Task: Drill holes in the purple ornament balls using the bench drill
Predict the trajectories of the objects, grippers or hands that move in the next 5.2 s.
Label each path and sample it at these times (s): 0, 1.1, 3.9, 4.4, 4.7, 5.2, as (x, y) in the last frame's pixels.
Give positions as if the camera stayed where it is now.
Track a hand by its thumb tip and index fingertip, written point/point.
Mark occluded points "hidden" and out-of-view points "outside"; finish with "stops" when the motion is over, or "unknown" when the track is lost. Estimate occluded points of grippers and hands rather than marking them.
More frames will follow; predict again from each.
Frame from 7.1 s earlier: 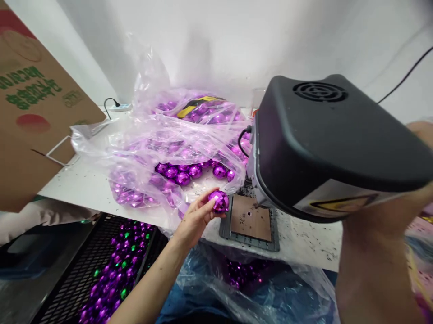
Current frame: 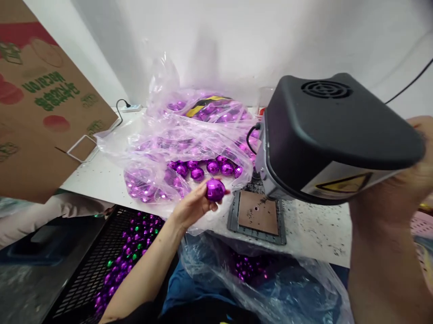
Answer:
purple ornament ball: (215, 190) (257, 206) (264, 254) hidden hidden hidden
purple ornament ball: (197, 174) (197, 174) (197, 174) (195, 175) (219, 187) (253, 201)
left hand: (209, 184)/(219, 177) (264, 214)/(260, 196) (275, 275)/(271, 233) (198, 179)/(199, 167) (218, 184)/(220, 178) (256, 207)/(252, 194)

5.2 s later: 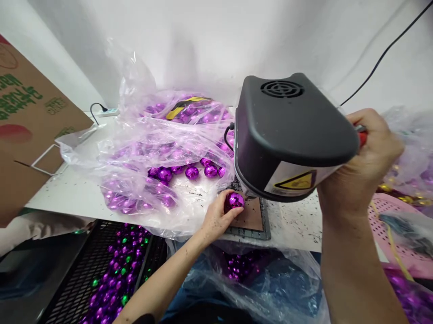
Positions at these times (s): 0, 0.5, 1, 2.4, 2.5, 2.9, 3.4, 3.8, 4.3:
purple ornament ball: (235, 202) (246, 206) (244, 204) (245, 205) (245, 205) (242, 237) hidden hidden hidden
purple ornament ball: (192, 172) (192, 172) (192, 172) (192, 172) (192, 172) (192, 172) (190, 170) (211, 194) (234, 201)
red-handled drill feed lever: (361, 138) (363, 135) (348, 218) (344, 207) (344, 206) hidden hidden hidden (362, 136)
left hand: (239, 206)/(236, 194) (251, 212)/(247, 197) (251, 212)/(249, 197) (250, 213)/(247, 196) (250, 212)/(247, 196) (249, 248)/(249, 221) (197, 180)/(200, 167) (208, 185)/(215, 188) (239, 200)/(237, 193)
right hand: (332, 116)/(324, 136) (330, 118)/(324, 137) (321, 204)/(316, 202) unknown

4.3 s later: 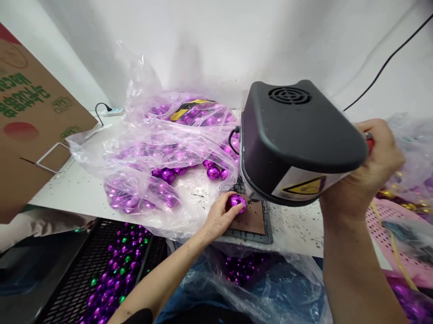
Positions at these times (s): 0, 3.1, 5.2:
left hand: (242, 203)/(240, 195) (220, 187)/(225, 179) (168, 203)/(172, 199)

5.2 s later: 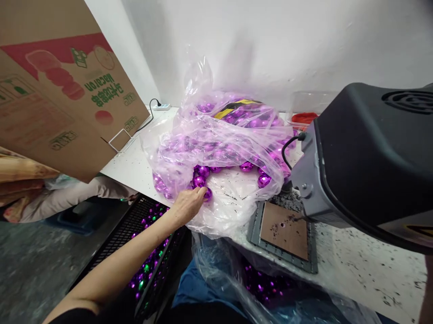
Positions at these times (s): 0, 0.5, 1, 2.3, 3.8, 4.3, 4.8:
purple ornament ball: (206, 193) (226, 189) (257, 216) (289, 223) stops
left hand: (204, 196)/(207, 193) (227, 197)/(226, 181) (257, 208)/(258, 209) (296, 234)/(297, 218) (297, 235)/(294, 215) (298, 234)/(295, 216) (300, 236)/(297, 215)

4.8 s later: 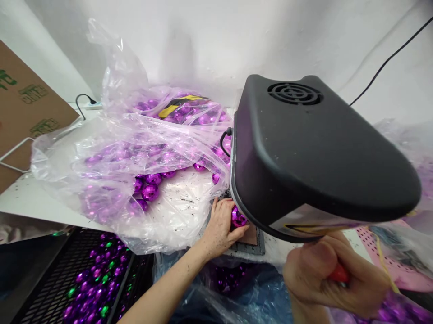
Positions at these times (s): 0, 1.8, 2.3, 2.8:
purple ornament ball: hidden (146, 187) (172, 203) (219, 219)
red-handled drill feed lever: (334, 268) hidden hidden (389, 158)
left hand: (248, 226)/(244, 207) (162, 204)/(164, 192) (160, 199)/(173, 195) (218, 214)/(221, 209)

